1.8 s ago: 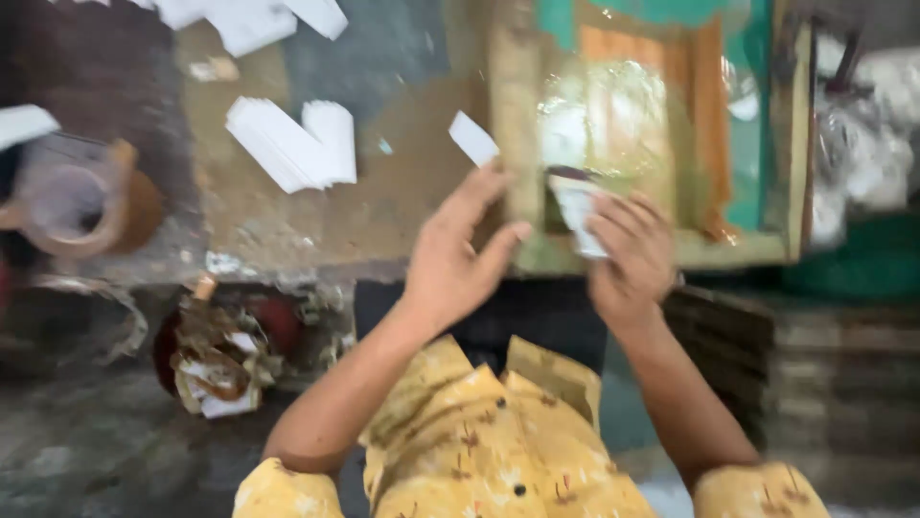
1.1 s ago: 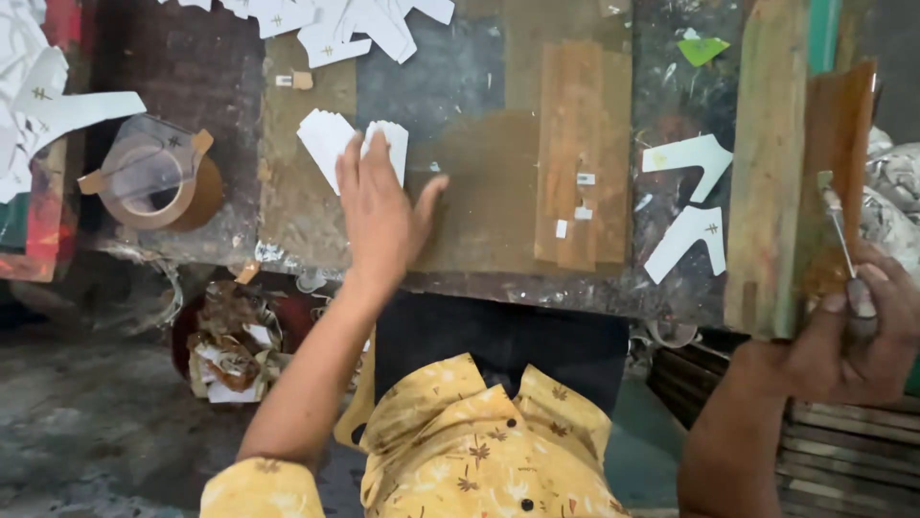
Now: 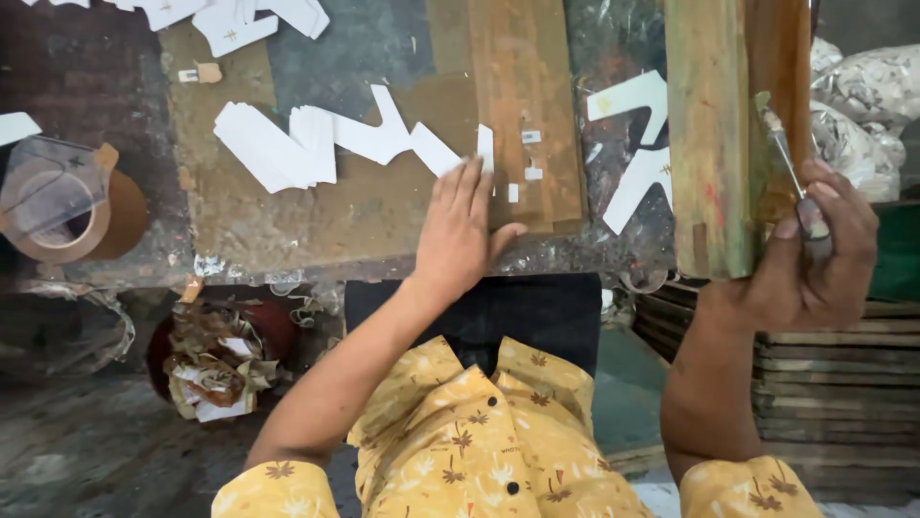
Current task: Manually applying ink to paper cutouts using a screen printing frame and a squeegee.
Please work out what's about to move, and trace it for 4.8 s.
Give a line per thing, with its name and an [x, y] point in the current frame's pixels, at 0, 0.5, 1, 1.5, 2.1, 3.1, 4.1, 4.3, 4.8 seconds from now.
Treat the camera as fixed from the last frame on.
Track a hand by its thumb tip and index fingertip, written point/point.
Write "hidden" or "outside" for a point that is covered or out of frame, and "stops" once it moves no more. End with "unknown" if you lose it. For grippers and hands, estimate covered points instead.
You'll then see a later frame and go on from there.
wooden screen printing frame: [739, 129] [741, 138] [615, 123] [612, 123] [705, 138] [701, 159] [738, 154] [689, 150] [610, 131]
small white squeegee: [786, 163] [792, 169] [545, 233] [518, 227] [753, 196] [724, 192] [792, 184] [703, 182] [539, 213]
white V-shaped paper cutout: [454, 161] [497, 160] [448, 136] [448, 136] [483, 159] hidden hidden hidden hidden
white V-shaped paper cutout: [377, 140] [377, 140] [377, 140] [377, 140] [377, 140] [507, 163] [502, 166] [449, 133] [449, 133]
left hand: [518, 228]/[489, 172] [555, 259]/[531, 180] [482, 204]/[453, 173] [481, 217]/[447, 178] [448, 136]/[430, 114] [543, 246]/[521, 170] [548, 260]/[532, 184] [538, 239]/[522, 167] [481, 207]/[453, 176]
right hand: [795, 222]/[801, 199] [805, 220]/[826, 191] [572, 252]/[555, 228] [541, 256]/[517, 232] [761, 235]/[773, 215] [731, 235]/[743, 213] [801, 232]/[820, 209] [718, 214]/[726, 198] [547, 223]/[546, 200]

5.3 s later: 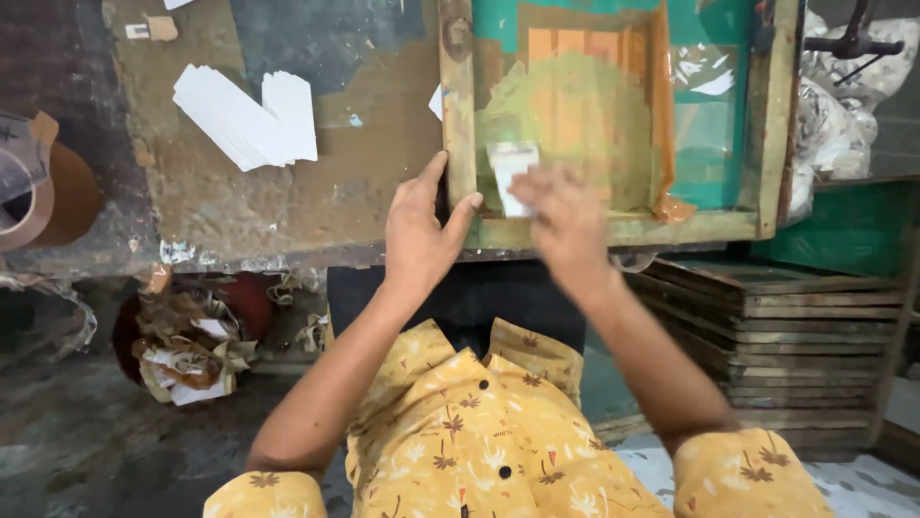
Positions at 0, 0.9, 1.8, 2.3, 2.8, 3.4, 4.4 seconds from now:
wooden screen printing frame: [615, 104] [738, 116] [764, 141] [621, 107] [617, 99] [714, 118] [748, 135]
small white squeegee: [515, 176] [788, 164] [816, 155] [546, 213] [514, 203] [763, 168] [799, 164]
white V-shaped paper cutout: [437, 104] [260, 25] hidden hidden hidden hidden hidden
white V-shaped paper cutout: hidden hidden [498, 137] [437, 109] [437, 109] [481, 149] hidden
left hand: [477, 203]/[440, 158] [333, 112]/[252, 77] [569, 232]/[536, 152] [481, 186]/[453, 150] [476, 200]/[438, 155] [446, 130]/[429, 100] [561, 208]/[528, 130]
right hand: [535, 214]/[512, 189] [795, 227]/[816, 198] [823, 218]/[854, 188] [577, 242]/[554, 212] [537, 235]/[514, 210] [767, 223]/[786, 204] [804, 222]/[838, 189]

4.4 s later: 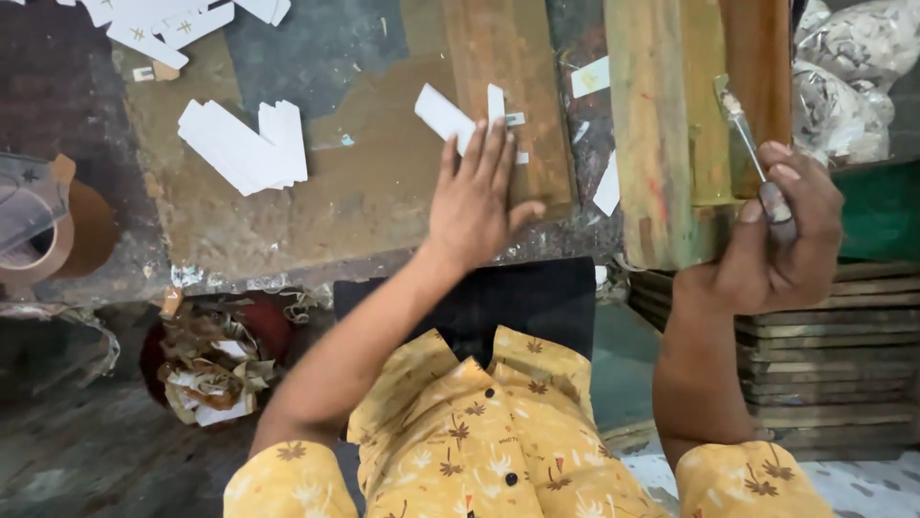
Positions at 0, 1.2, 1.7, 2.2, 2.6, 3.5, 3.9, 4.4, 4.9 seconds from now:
wooden screen printing frame: [700, 122] [587, 101] [672, 110] [692, 105] [707, 110] [590, 104] [589, 100] [652, 114] [684, 110]
small white squeegee: [749, 147] [495, 209] [716, 163] [739, 145] [751, 134] [516, 219] [497, 204] [680, 161] [731, 147]
white V-shaped paper cutout: [467, 132] [416, 122] [463, 161] hidden hidden hidden hidden hidden hidden
white V-shaped paper cutout: hidden hidden hidden [304, 161] [424, 142] [419, 124] [419, 124] [467, 161] hidden
left hand: [542, 208]/[506, 135] [464, 207]/[425, 163] [431, 136]/[414, 106] [399, 204]/[331, 160] [501, 207]/[466, 142] [467, 208]/[427, 170] [472, 216]/[426, 170] [450, 151]/[426, 111] [380, 198]/[309, 162]
right hand: [760, 202]/[787, 167] [522, 243]/[496, 219] [727, 209]/[739, 189] [752, 195]/[767, 167] [768, 193]/[789, 162] [543, 241]/[521, 220] [523, 235]/[497, 209] [690, 204]/[694, 181] [745, 205]/[758, 173]

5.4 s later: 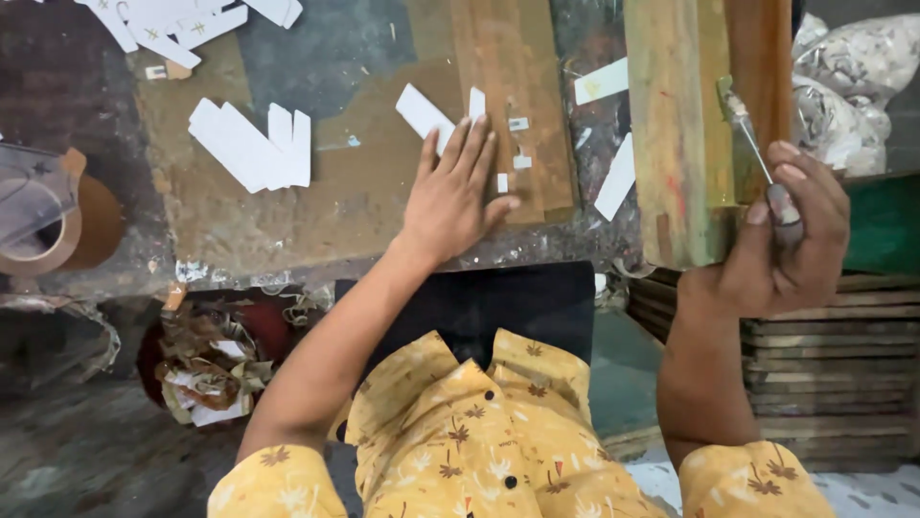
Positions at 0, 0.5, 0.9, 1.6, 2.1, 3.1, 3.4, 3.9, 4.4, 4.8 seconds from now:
wooden screen printing frame: [710, 122] [664, 116] [597, 101] [630, 110] [711, 117] [725, 126] [624, 112] [600, 109] [633, 112] [722, 121]
small white squeegee: [753, 147] [663, 159] [522, 214] [609, 182] [777, 162] [781, 148] [598, 172] [505, 162] [614, 181] [795, 157]
white V-shaped paper cutout: hidden hidden hidden hidden hidden [486, 146] [441, 125] [441, 125] [441, 125] [403, 92]
left hand: [517, 205]/[487, 135] [519, 209]/[493, 135] [474, 208]/[430, 164] [491, 194]/[477, 139] [310, 87]/[241, 60] [551, 237]/[519, 158] [505, 203]/[482, 132] [468, 214]/[432, 169] [493, 195]/[479, 141] [379, 117]/[349, 96]
right hand: [774, 202]/[794, 168] [681, 199]/[682, 174] [552, 241]/[531, 213] [626, 210]/[621, 190] [787, 216]/[808, 186] [793, 205]/[812, 176] [626, 206]/[612, 183] [528, 204]/[504, 180] [625, 208]/[623, 193] [792, 223]/[810, 198]

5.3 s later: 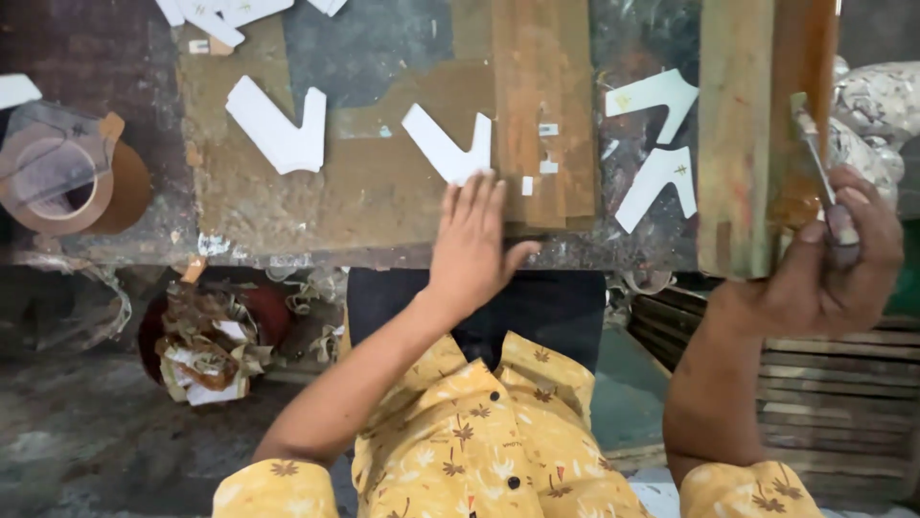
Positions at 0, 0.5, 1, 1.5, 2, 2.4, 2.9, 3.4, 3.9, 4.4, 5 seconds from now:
wooden screen printing frame: [765, 132] [793, 147] [653, 117] [645, 112] [709, 133] [789, 138] [770, 125] [774, 123] [787, 136] [783, 150] [643, 114]
small white squeegee: [818, 165] [848, 175] [589, 206] [540, 183] [733, 185] [852, 190] [823, 157] [821, 152] [834, 164] [832, 174] [553, 211]
white V-shaped paper cutout: [461, 164] [517, 139] [471, 113] [471, 113] [471, 113] [362, 23] hidden hidden hidden hidden hidden
white V-shaped paper cutout: hidden hidden hidden hidden hidden hidden [288, 142] [282, 138] [478, 142] [523, 148] [469, 116]
left hand: [531, 238]/[488, 173] [585, 231]/[559, 146] [518, 200]/[494, 151] [501, 211]/[463, 161] [507, 149]/[504, 105] [356, 89]/[293, 55] [457, 190]/[399, 135] [410, 167]/[338, 121] [551, 221]/[516, 150] [578, 247]/[554, 167] [505, 205]/[471, 161]
right hand: [831, 227]/[846, 197] [856, 235]/[880, 207] [614, 247]/[599, 214] [559, 222]/[537, 194] [709, 219]/[736, 208] [853, 251]/[882, 221] [833, 221]/[840, 192] [837, 218]/[852, 186] [850, 222]/[871, 195] [839, 226]/[862, 198] [580, 233]/[563, 208]

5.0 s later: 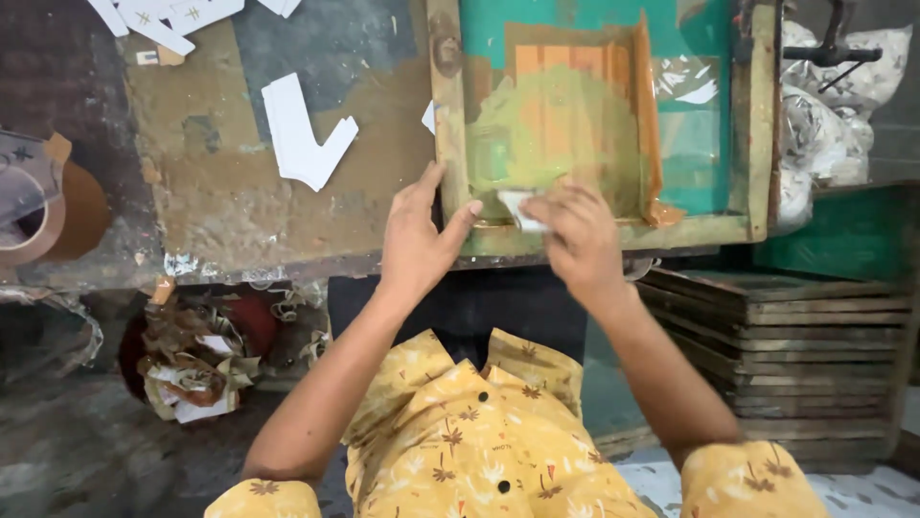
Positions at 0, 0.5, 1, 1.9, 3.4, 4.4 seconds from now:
wooden screen printing frame: [604, 104] [602, 107] [709, 130] [744, 131] [600, 107] [737, 119]
small white squeegee: [522, 209] [512, 214] [763, 180] [803, 148] [508, 213] [797, 163]
white V-shaped paper cutout: [428, 118] [428, 118] [470, 160] hidden hidden hidden
white V-shaped paper cutout: [310, 161] [310, 161] [310, 161] [446, 138] [425, 121] hidden
white V-shaped paper cutout: hidden hidden hidden [304, 160] [304, 160] [348, 158]
left hand: [474, 206]/[436, 163] [476, 212]/[439, 161] [424, 128]/[402, 98] [507, 208]/[478, 151] [472, 213]/[429, 164] [428, 214]/[369, 167]
right hand: [551, 228]/[531, 205] [542, 243]/[520, 220] [763, 232]/[782, 211] [816, 216]/[830, 186] [534, 242]/[508, 218] [814, 211]/[832, 186]

